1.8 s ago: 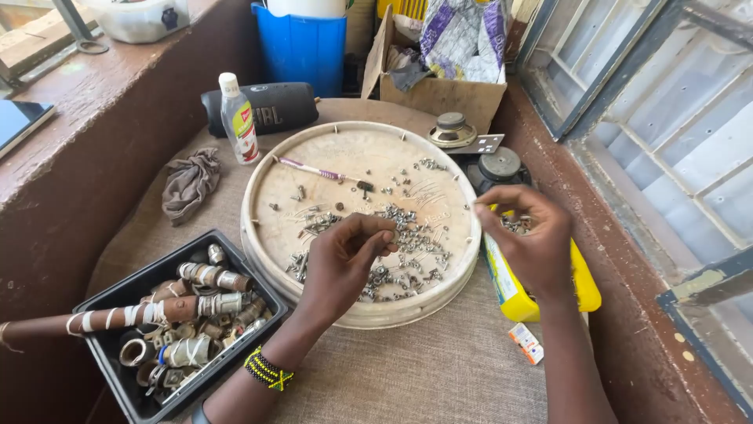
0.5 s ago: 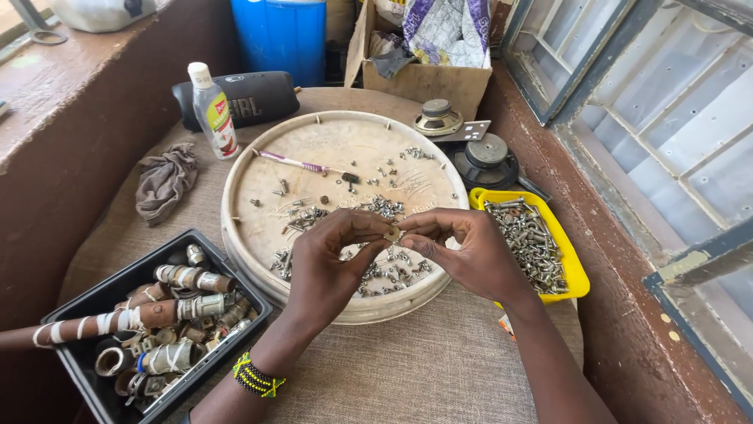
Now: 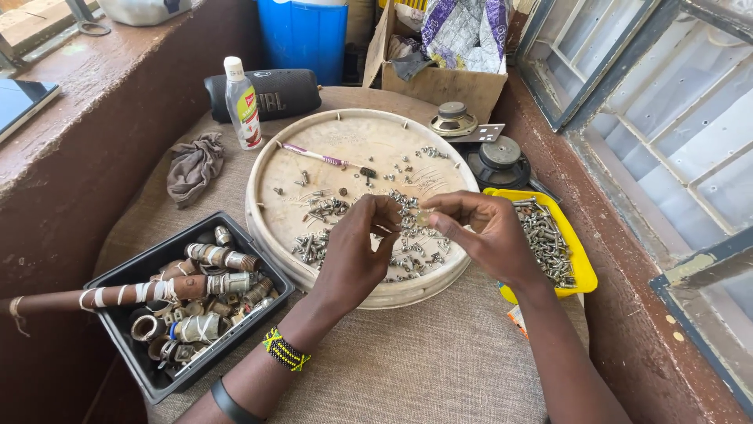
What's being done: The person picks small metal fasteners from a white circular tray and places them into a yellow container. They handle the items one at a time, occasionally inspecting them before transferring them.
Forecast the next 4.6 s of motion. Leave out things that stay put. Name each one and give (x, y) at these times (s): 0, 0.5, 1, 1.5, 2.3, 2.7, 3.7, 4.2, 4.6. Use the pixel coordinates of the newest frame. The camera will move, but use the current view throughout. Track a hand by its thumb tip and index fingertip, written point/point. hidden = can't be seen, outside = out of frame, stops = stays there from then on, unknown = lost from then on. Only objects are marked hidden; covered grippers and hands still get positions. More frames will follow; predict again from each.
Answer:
flat brass washer: (424, 218) (565, 202) hidden hidden hidden hidden hidden hidden hidden
small silver screw: hidden hidden hidden (393, 221) (415, 212) (438, 212) hidden hidden hidden
left hand: (393, 234)/(395, 207) (406, 261)/(405, 253) (391, 243)/(398, 238) (384, 223)/(384, 211) (389, 237)/(397, 234) (389, 257)/(385, 256) (391, 264)/(392, 263) (393, 229)/(395, 221) (396, 216)/(392, 206)
right hand: (428, 221)/(419, 205) (571, 208)/(569, 195) (566, 227)/(558, 220) (446, 230)/(432, 219) (419, 219)/(422, 208) (441, 214)/(448, 204) (577, 241)/(573, 232) (437, 228)/(422, 219) (404, 228)/(399, 213)

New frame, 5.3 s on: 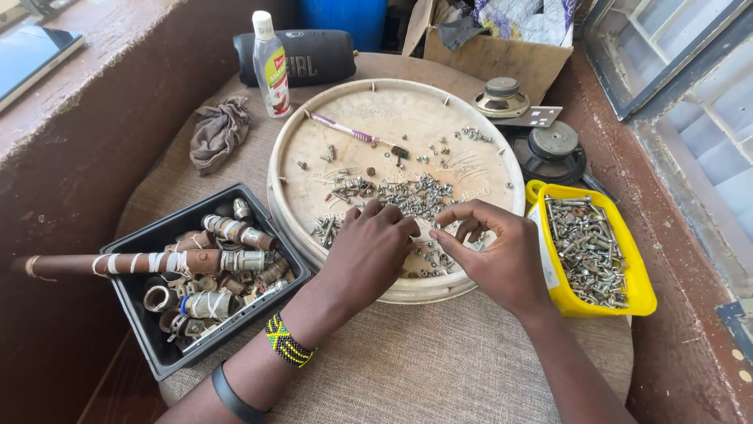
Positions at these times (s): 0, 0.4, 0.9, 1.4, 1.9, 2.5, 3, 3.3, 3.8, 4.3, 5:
small silver screw: hidden hidden (435, 225) (433, 221) (430, 222) (477, 201) (554, 185) hidden hidden hidden hidden
small silver screw: hidden hidden hidden hidden hidden hidden hidden hidden (421, 221) (428, 225) (460, 230)
left hand: (410, 248)/(412, 237) (406, 246)/(413, 242) (406, 241)/(421, 238) (410, 230)/(424, 223) (411, 222)/(424, 216) (412, 234)/(419, 233) (395, 243)/(421, 227) (402, 230)/(423, 225) (423, 211)/(426, 208) (419, 208)/(423, 200) (437, 227)/(445, 220)
right hand: (438, 232)/(439, 219) (436, 233)/(441, 223) (446, 224)/(438, 218) (444, 227)/(432, 217) (439, 232)/(434, 225) (485, 215)/(480, 200) (562, 189)/(559, 185) (606, 231)/(602, 216) (425, 249)/(425, 227) (436, 232)/(428, 226) (464, 232)/(457, 226)

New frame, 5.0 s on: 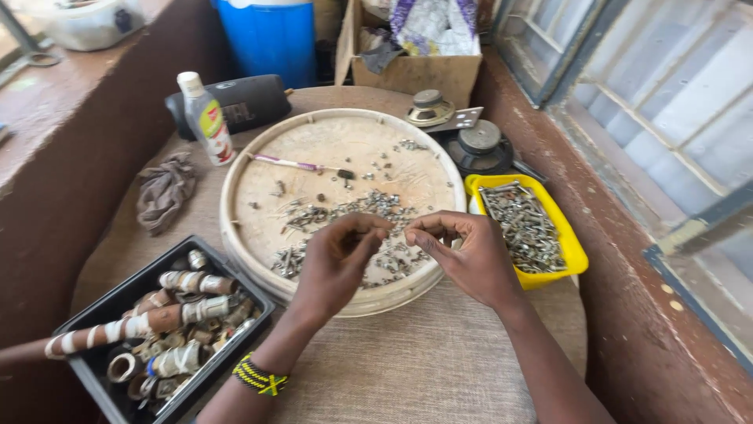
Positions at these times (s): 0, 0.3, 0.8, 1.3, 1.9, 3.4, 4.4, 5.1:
small silver screw: hidden hidden hidden (375, 224) (405, 213) hidden hidden hidden
left hand: (386, 235)/(392, 227) (378, 228)/(382, 219) (375, 223)/(377, 215) (374, 223)/(375, 215) (378, 224)/(380, 217) (371, 224)/(375, 221) (361, 222)/(359, 215) (385, 239)/(374, 220)
right hand: (409, 234)/(403, 230) (509, 200)/(500, 191) (426, 215)/(412, 202) (378, 223)/(371, 215) (413, 216)/(412, 212) (403, 230)/(399, 226) (536, 205)/(526, 187) (391, 248)/(382, 225)

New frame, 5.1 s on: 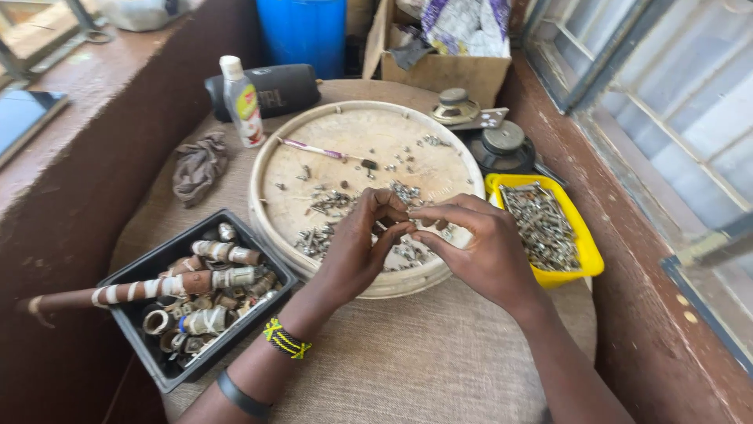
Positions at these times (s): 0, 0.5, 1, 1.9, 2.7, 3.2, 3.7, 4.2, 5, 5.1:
small metal fastener: hidden hidden hidden (405, 207) (276, 262) hidden hidden hidden hidden hidden
left hand: (409, 225)/(400, 207) (351, 241)/(388, 216) (396, 251)/(395, 245) (385, 217)/(389, 210) (396, 227)/(399, 218) (386, 239)/(394, 227) (387, 212)/(377, 197) (389, 205)/(385, 195) (365, 240)/(369, 245) (361, 239)/(369, 246)
right hand: (414, 233)/(408, 211) (522, 209)/(522, 200) (438, 248)/(423, 239) (411, 210)/(407, 199) (289, 260)/(270, 252) (326, 231)/(303, 226) (392, 218)/(383, 203) (404, 205)/(399, 197) (565, 196)/(565, 187) (569, 203)/(560, 183)

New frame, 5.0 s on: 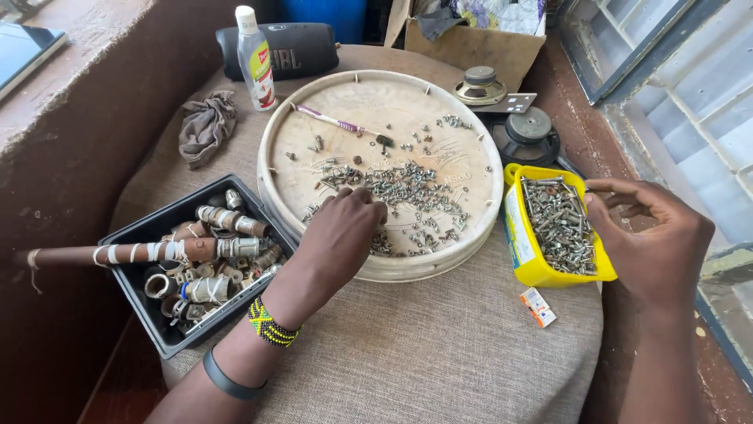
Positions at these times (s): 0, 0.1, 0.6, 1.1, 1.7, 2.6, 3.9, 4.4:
long silver bolt: hidden hidden hidden hidden hidden hidden (404, 176) (453, 192)
left hand: (371, 222)/(375, 227) (368, 220)/(375, 228) (358, 195)/(367, 187) (319, 171)/(330, 163) (301, 207)/(315, 187) (357, 220)/(389, 186) (390, 181)/(384, 184) (393, 186)/(384, 187)
right hand: (590, 196)/(591, 186) (592, 203)/(586, 181) (425, 235)/(418, 212) (351, 246)/(338, 226) (364, 249)/(338, 217) (416, 247)/(394, 210) (417, 187)/(413, 165) (459, 197)/(461, 186)

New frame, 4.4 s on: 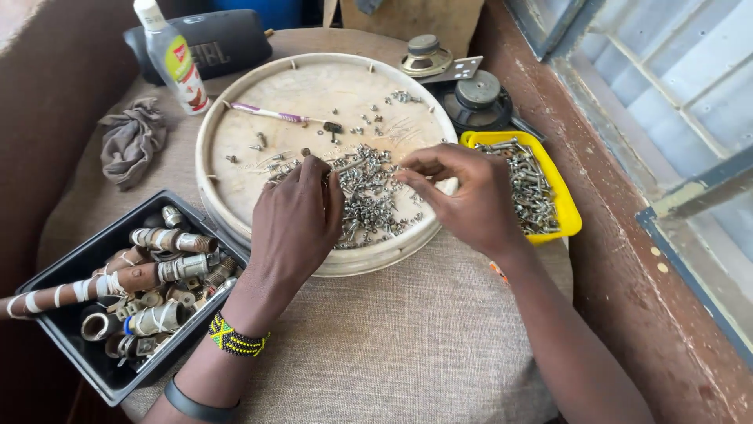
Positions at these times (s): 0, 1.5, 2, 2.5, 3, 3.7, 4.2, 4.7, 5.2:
long silver bolt: (398, 172) (353, 189) (353, 192) (349, 188) (361, 176) (369, 175) (370, 174) (378, 166) (378, 172)
left hand: (335, 175)/(328, 178) (345, 175)/(347, 228) (339, 170)/(343, 222) (331, 164)/(336, 219) (335, 161)/(354, 213) (346, 175)/(353, 173) (329, 166)/(344, 201) (337, 167)/(342, 149) (354, 188)/(338, 162)
right hand: (405, 177)/(404, 164) (369, 193)/(351, 184) (364, 190)/(355, 181) (362, 193)/(357, 183) (374, 177)/(370, 169) (378, 182)/(383, 171) (383, 180)/(388, 171) (384, 175)/(393, 164) (381, 176)/(390, 164)

